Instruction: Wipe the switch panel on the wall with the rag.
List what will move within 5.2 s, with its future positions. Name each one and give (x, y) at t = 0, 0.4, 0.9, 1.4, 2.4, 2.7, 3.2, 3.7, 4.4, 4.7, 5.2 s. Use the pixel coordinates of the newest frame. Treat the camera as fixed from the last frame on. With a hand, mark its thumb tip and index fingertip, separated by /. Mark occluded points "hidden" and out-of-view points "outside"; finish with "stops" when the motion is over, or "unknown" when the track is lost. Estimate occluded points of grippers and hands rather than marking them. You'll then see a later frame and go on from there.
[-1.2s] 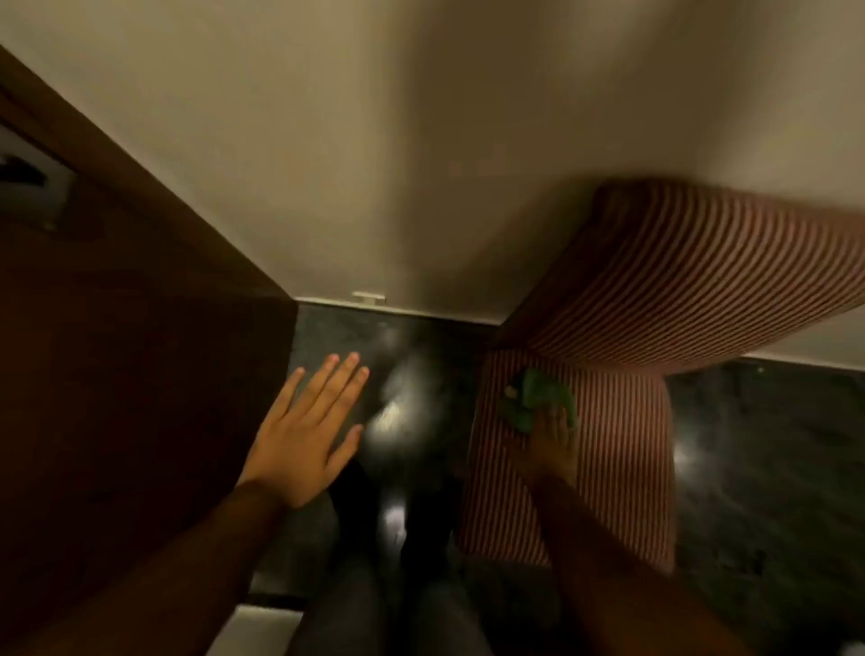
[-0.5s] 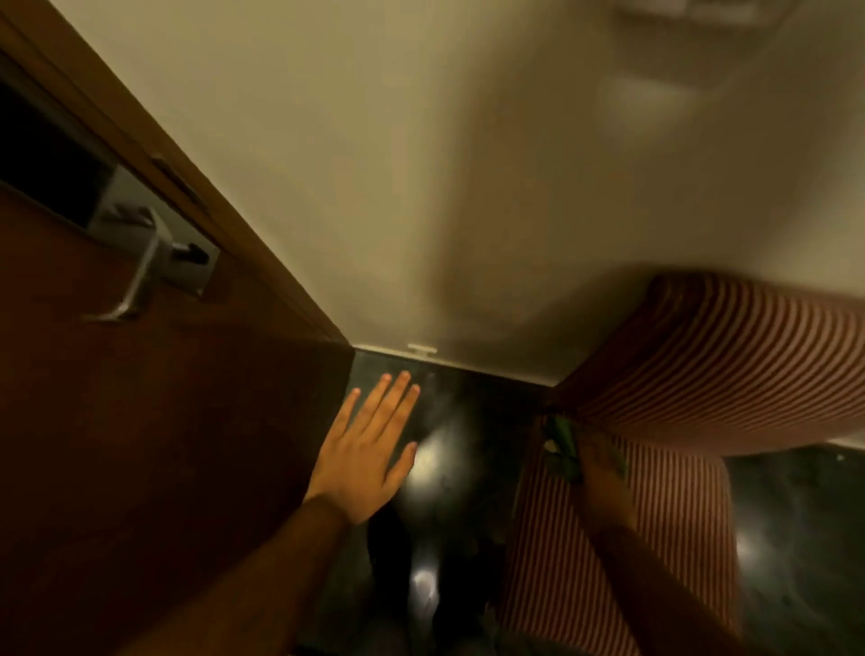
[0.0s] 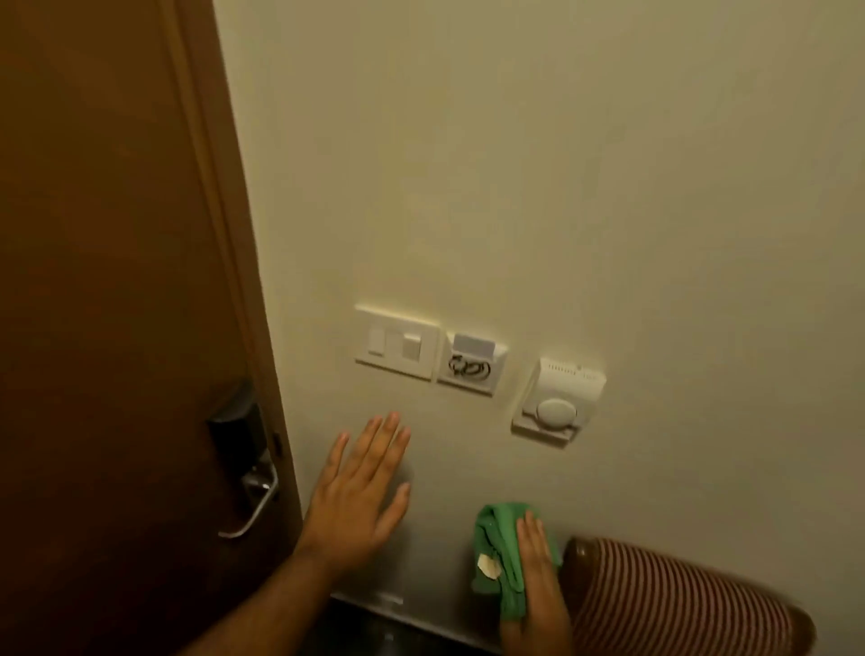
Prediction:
green rag: (511, 555) (483, 436) (468, 411) (457, 404) (434, 395) (456, 391) (465, 387) (475, 391) (425, 386) (468, 403) (468, 500)
left hand: (401, 483)/(397, 418) (426, 302)/(416, 230) (441, 251)/(438, 183) (440, 252)/(438, 186) (432, 245)/(427, 184) (431, 246)/(426, 183) (432, 246)/(425, 184) (432, 246)/(425, 183) (432, 246)/(427, 188) (434, 246)/(428, 188) (443, 404)/(438, 352)
right hand: (516, 562)/(523, 503) (481, 460)/(495, 406) (458, 434)/(475, 387) (448, 423)/(462, 384) (426, 406)/(436, 373) (442, 396)/(465, 371) (450, 392)/(474, 367) (461, 398)/(482, 372) (410, 400)/(415, 363) (454, 414)/(464, 384) (454, 516)/(459, 480)

